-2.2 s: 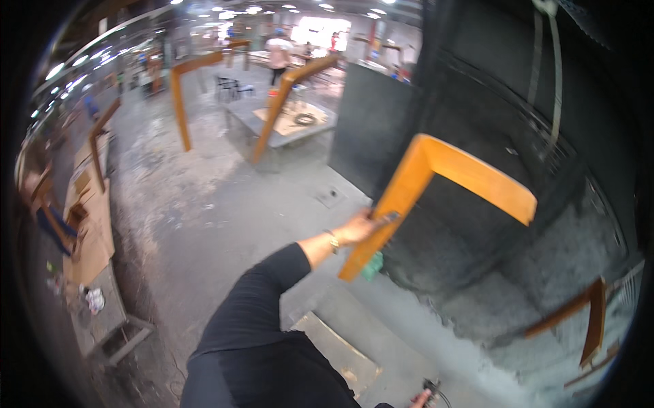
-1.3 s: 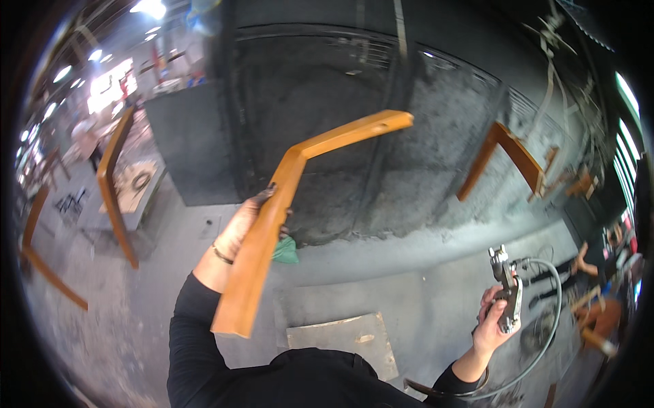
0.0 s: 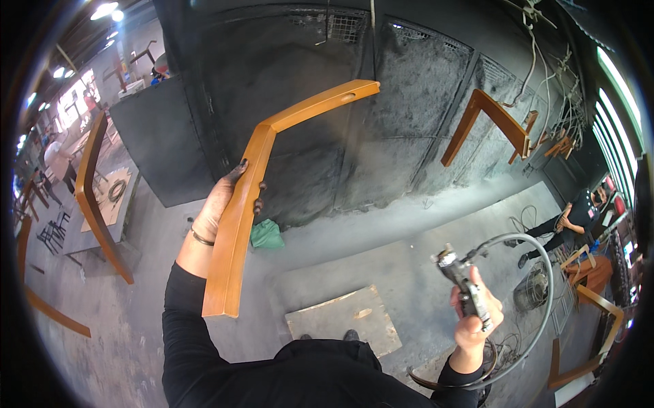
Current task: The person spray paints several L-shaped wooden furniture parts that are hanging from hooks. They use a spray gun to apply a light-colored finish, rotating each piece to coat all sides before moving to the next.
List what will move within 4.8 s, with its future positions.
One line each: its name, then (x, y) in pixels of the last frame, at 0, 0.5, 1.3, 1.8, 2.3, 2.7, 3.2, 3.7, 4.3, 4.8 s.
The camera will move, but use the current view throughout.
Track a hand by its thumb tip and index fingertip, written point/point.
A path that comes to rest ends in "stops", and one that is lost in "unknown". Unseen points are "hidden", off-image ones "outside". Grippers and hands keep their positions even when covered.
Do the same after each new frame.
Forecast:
L-shaped orange wooden furniture part: (263, 136) (255, 138) (254, 95) (258, 140) (261, 135) (269, 131) (269, 131) (256, 107) (265, 106) (270, 110)
metal spray gun with hose: (462, 285) (431, 295) (516, 286) (569, 248) (570, 160) (601, 205) (582, 167) (592, 192) (525, 279) (516, 289)
left hand: (246, 161)/(259, 169) (240, 163)/(254, 173) (250, 186)/(244, 165) (234, 188)/(234, 164) (230, 183)/(231, 160) (233, 180)/(234, 155) (234, 179)/(234, 154) (256, 180)/(250, 155) (266, 180)/(265, 159) (271, 188)/(270, 164)
right hand: (472, 321)/(474, 270) (443, 335)/(445, 276) (518, 319)/(523, 269) (605, 284)/(569, 217) (592, 140)/(564, 162) unknown

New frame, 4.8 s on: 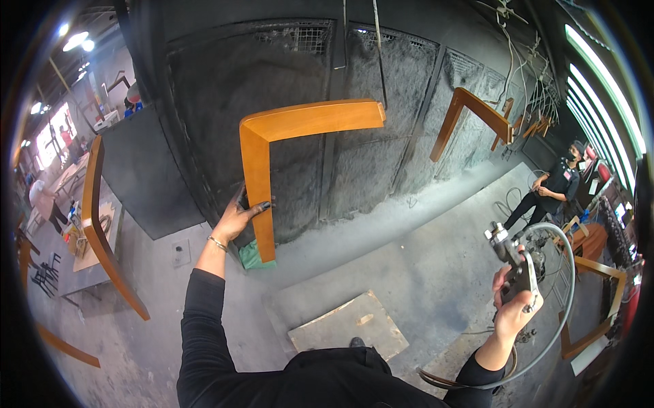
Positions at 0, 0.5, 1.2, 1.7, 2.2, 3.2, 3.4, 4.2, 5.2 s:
L-shaped orange wooden furniture part: (255, 130) (262, 130) (282, 129) (288, 132) (312, 139) (363, 140) (370, 136) stops
metal spray gun with hose: (516, 263) (492, 277) (492, 287) (468, 286) (470, 279) (492, 250) (474, 249) (472, 256) (473, 260)
left hand: (265, 206)/(261, 183) (273, 204)/(269, 182) (277, 181)/(293, 182) (291, 188)/(301, 185) (332, 196)/(325, 190) (367, 193)/(354, 176) (371, 188)/(354, 170) (370, 182)/(349, 168) (373, 182)/(360, 174)
right hand: (531, 297)/(520, 247) (503, 311)/(493, 262) (512, 332)/(495, 273) (476, 305)/(465, 280) (475, 283)/(465, 275) (498, 259)/(488, 249) (486, 262)/(477, 257) (488, 261)/(478, 263) (490, 262)/(477, 265)

